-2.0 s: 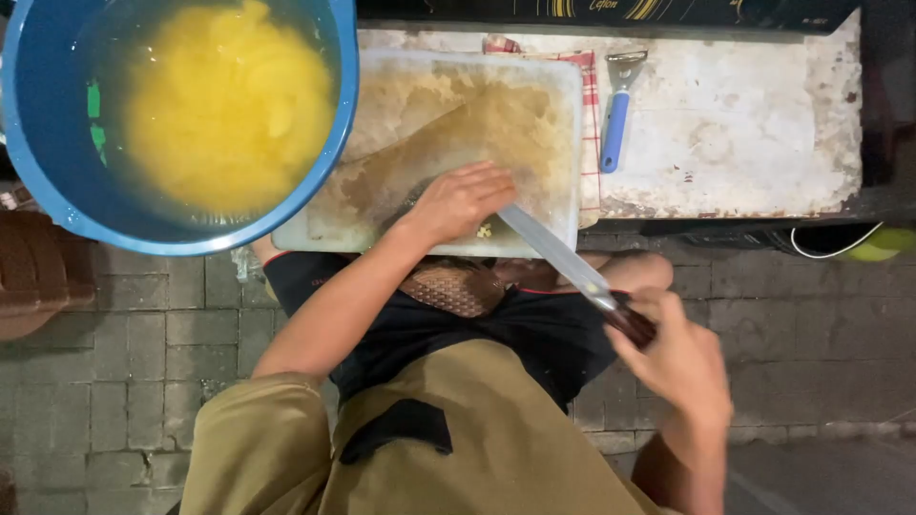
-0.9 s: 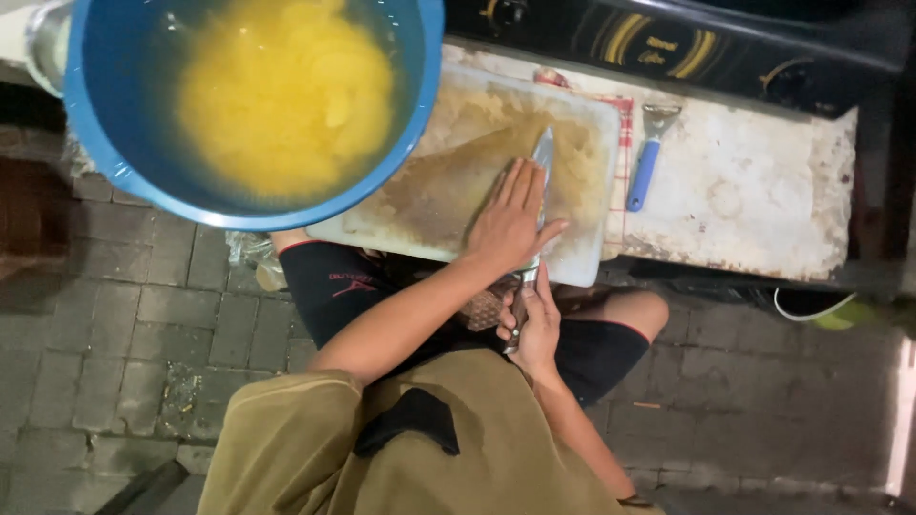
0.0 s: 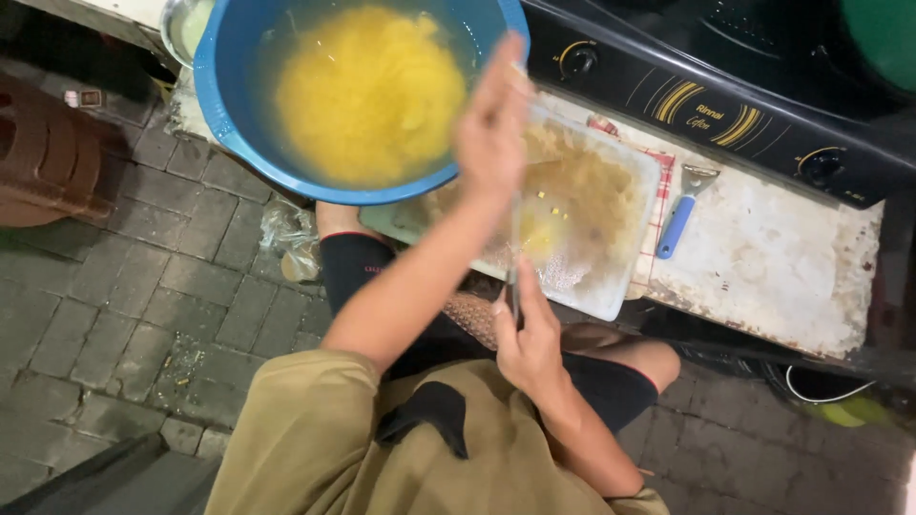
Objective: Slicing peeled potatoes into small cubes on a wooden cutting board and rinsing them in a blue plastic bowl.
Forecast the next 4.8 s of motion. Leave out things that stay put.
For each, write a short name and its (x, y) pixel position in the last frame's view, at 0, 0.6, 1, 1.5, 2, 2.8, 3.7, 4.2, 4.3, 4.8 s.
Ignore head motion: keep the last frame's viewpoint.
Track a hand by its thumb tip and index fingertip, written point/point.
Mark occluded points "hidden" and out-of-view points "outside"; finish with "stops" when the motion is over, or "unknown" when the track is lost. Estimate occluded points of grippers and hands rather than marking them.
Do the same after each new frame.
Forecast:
chef's knife with dark handle: (515, 243) (616, 261) (609, 270) (580, 291) (554, 298) (548, 259) (584, 271) (578, 270) (593, 261) (604, 210)
left hand: (527, 89)/(514, 48) (377, 74)/(356, 38) (345, 58)/(318, 80) (379, 33)/(383, 26) (544, 202)/(547, 202) (525, 213)/(548, 197) (412, 80)/(414, 36) (394, 71)/(416, 47) (395, 73)/(420, 41) (390, 93)/(402, 63)
right hand: (502, 308)/(521, 262) (597, 347)/(621, 304) (588, 350)/(611, 310) (585, 351)/(591, 310) (565, 351)/(568, 314) (556, 336)/(560, 283) (574, 337)/(592, 296) (567, 336)/(586, 295) (578, 328)/(600, 288) (589, 278)/(616, 244)

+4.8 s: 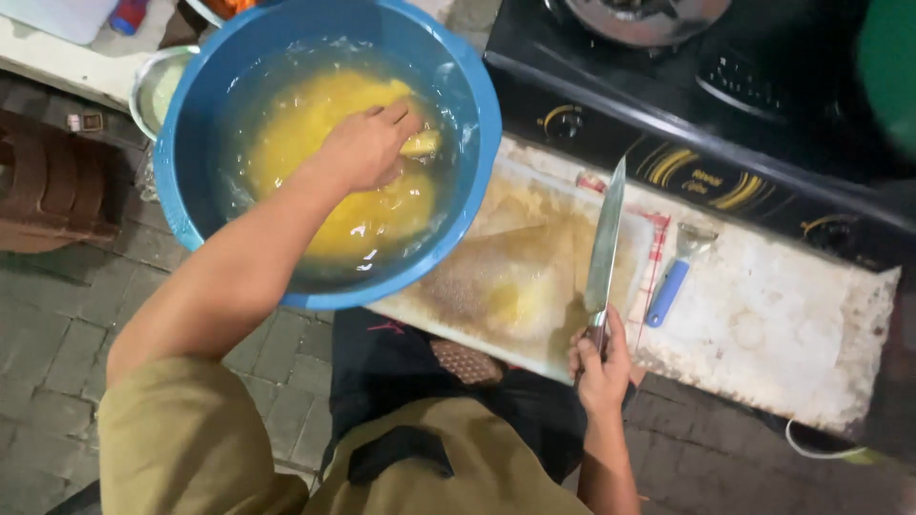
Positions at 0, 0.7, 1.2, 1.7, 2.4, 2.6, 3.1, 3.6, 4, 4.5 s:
chef's knife with dark handle: (600, 272) (613, 275) (614, 280) (607, 280) (572, 330) (562, 334) (548, 335) (540, 293) (554, 297) (544, 333)
peeled potato slice: (418, 143) (417, 137) (427, 152) (393, 127) (534, 304) (540, 299) stops
left hand: (393, 161)/(404, 135) (401, 147)/(419, 118) (406, 148)/(419, 144) (380, 132)/(369, 121) (525, 319)/(532, 315) (538, 326)/(545, 311) (543, 320)/(540, 307) stops
right hand: (585, 340)/(612, 306) (586, 339)/(615, 305) (587, 339)/(617, 308) (579, 349)/(606, 312) (574, 388)/(590, 348) (567, 394)/(571, 356) (558, 397)/(559, 357) (548, 356)/(551, 319) (564, 368)/(569, 329) (553, 398)/(555, 356)

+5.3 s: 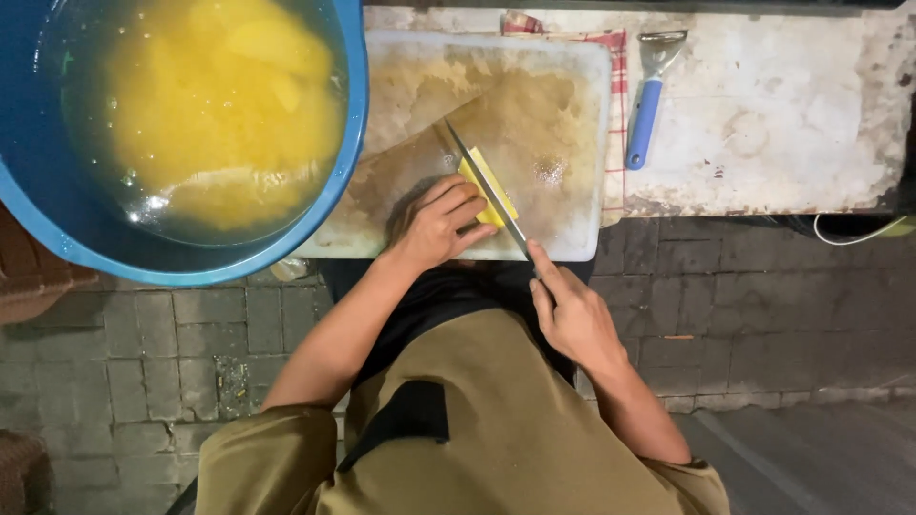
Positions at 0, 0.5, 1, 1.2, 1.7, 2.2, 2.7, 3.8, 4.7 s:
chef's knife with dark handle: (511, 225) (497, 212) (504, 210) (503, 218) (488, 210) (496, 212) (494, 221) (524, 205) (543, 214)
peeled potato slice: (487, 190) (487, 188) (478, 202) (488, 194) (489, 192) (487, 193) (490, 190) (494, 191) (496, 206)
right hand: (537, 284)/(529, 242) (523, 274)/(513, 236) (534, 280)/(533, 235) (531, 283)/(527, 238) (514, 275)/(503, 236) (524, 280)/(521, 235) (518, 283)/(508, 241) (546, 271)/(543, 234) (552, 281)/(560, 242)

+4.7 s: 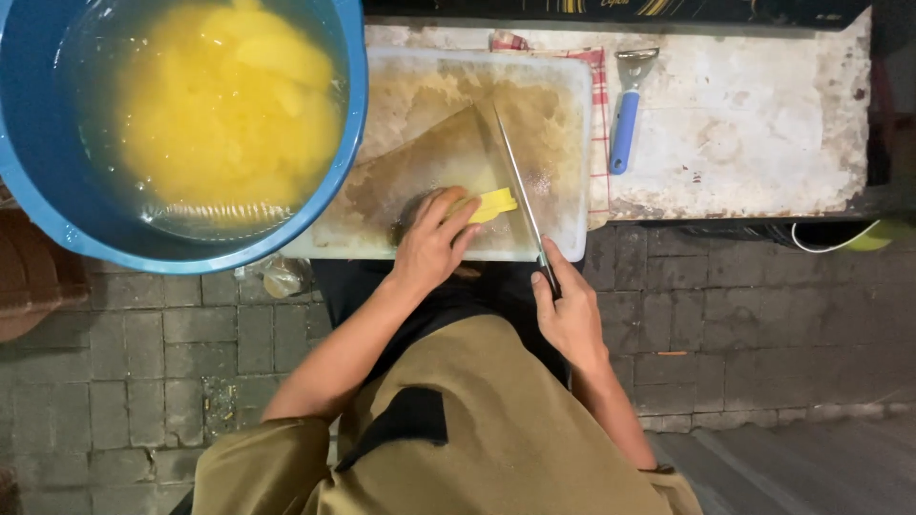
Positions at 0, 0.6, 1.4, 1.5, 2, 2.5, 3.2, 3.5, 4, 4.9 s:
chef's knife with dark handle: (528, 213) (516, 210) (499, 204) (494, 201) (486, 198) (482, 199) (482, 194) (476, 187) (474, 195) (467, 184)
peeled potato slice: (484, 206) (475, 215) (471, 213) (474, 209) (470, 205) stops
left hand: (481, 225)/(479, 201) (485, 232)/(485, 207) (483, 228)/(484, 221) (482, 229)/(484, 224) (485, 229)/(485, 215) (480, 229)/(486, 213) (476, 227)/(477, 214) stops
right hand: (539, 276)/(545, 240) (529, 273)/(533, 236) (520, 270)/(523, 225) (519, 270)/(516, 230) (511, 265)/(505, 224) (511, 256)/(500, 208) (511, 254)/(500, 206) (501, 257)/(495, 214) (506, 259)/(496, 212) (494, 251)/(486, 206)

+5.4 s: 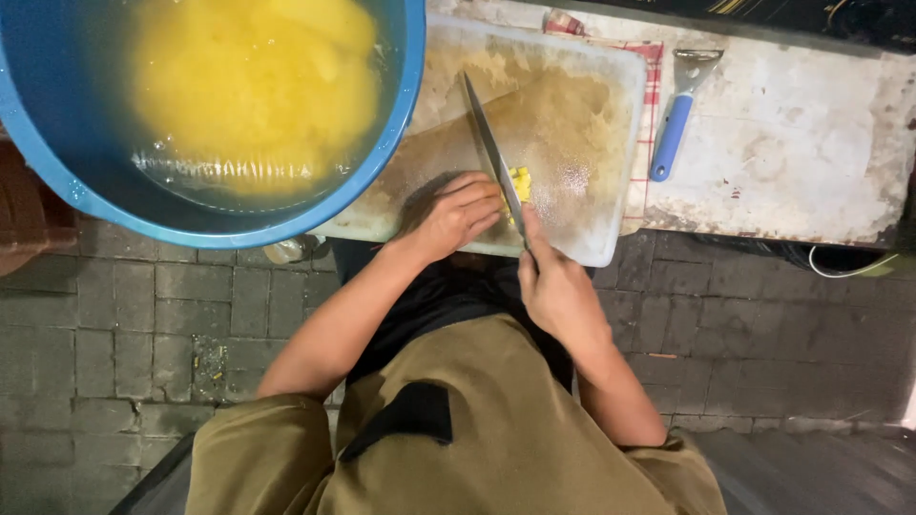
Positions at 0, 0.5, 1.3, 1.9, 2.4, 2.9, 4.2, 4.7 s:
chef's knife with dark handle: (507, 186) (505, 177) (501, 185) (502, 178) (529, 187) (569, 209) (533, 192) (546, 244)
peeled potato slice: (502, 200) (498, 199) (495, 201) (491, 205) (483, 206) (411, 183) stops
left hand: (504, 210)/(507, 201) (496, 214)/(495, 203) (498, 217)/(502, 207) (498, 221)/(491, 207) (503, 207)/(493, 203) (516, 211)/(496, 170) outside (507, 188)/(516, 166)
right hand: (528, 260)/(524, 208) (531, 244)/(523, 188) (529, 254)/(521, 199) (527, 248)/(519, 189) (555, 259)/(554, 213) (582, 264)/(590, 223) (557, 300)/(565, 246) (558, 299)/(567, 253)

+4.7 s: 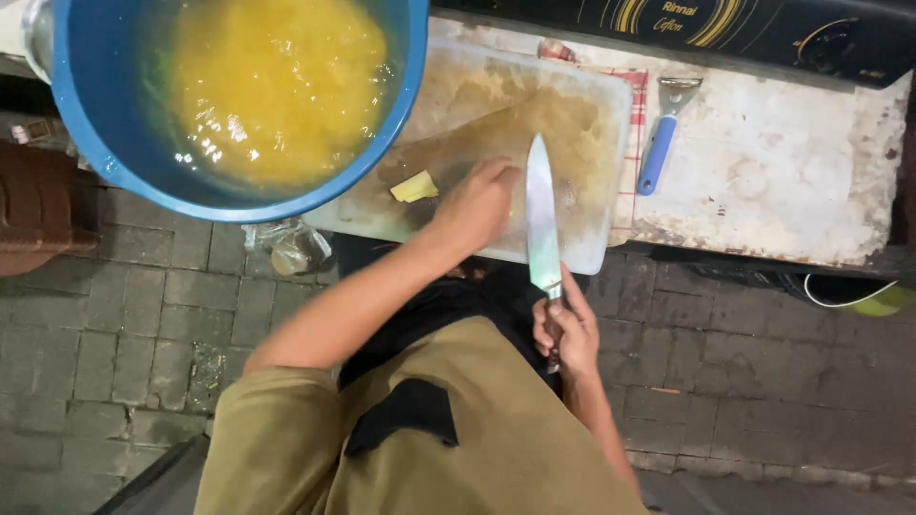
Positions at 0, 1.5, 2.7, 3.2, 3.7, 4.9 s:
chef's knife with dark handle: (544, 255) (575, 214) (534, 215) (536, 198) (524, 188) (513, 181)
peeled potato slice: (414, 186) (414, 186) (513, 206) (523, 203) (514, 203) (506, 206)
left hand: (506, 197)/(515, 177) (309, 44)/(304, 24) (512, 217)/(510, 206) (523, 213)/(523, 217) (523, 216)/(522, 219) (508, 213)/(508, 214)
right hand: (555, 308)/(564, 264) (578, 295)/(600, 266) (544, 280)/(550, 245) (555, 262)/(553, 219) (536, 261)/(542, 220) (522, 256)/(530, 212)

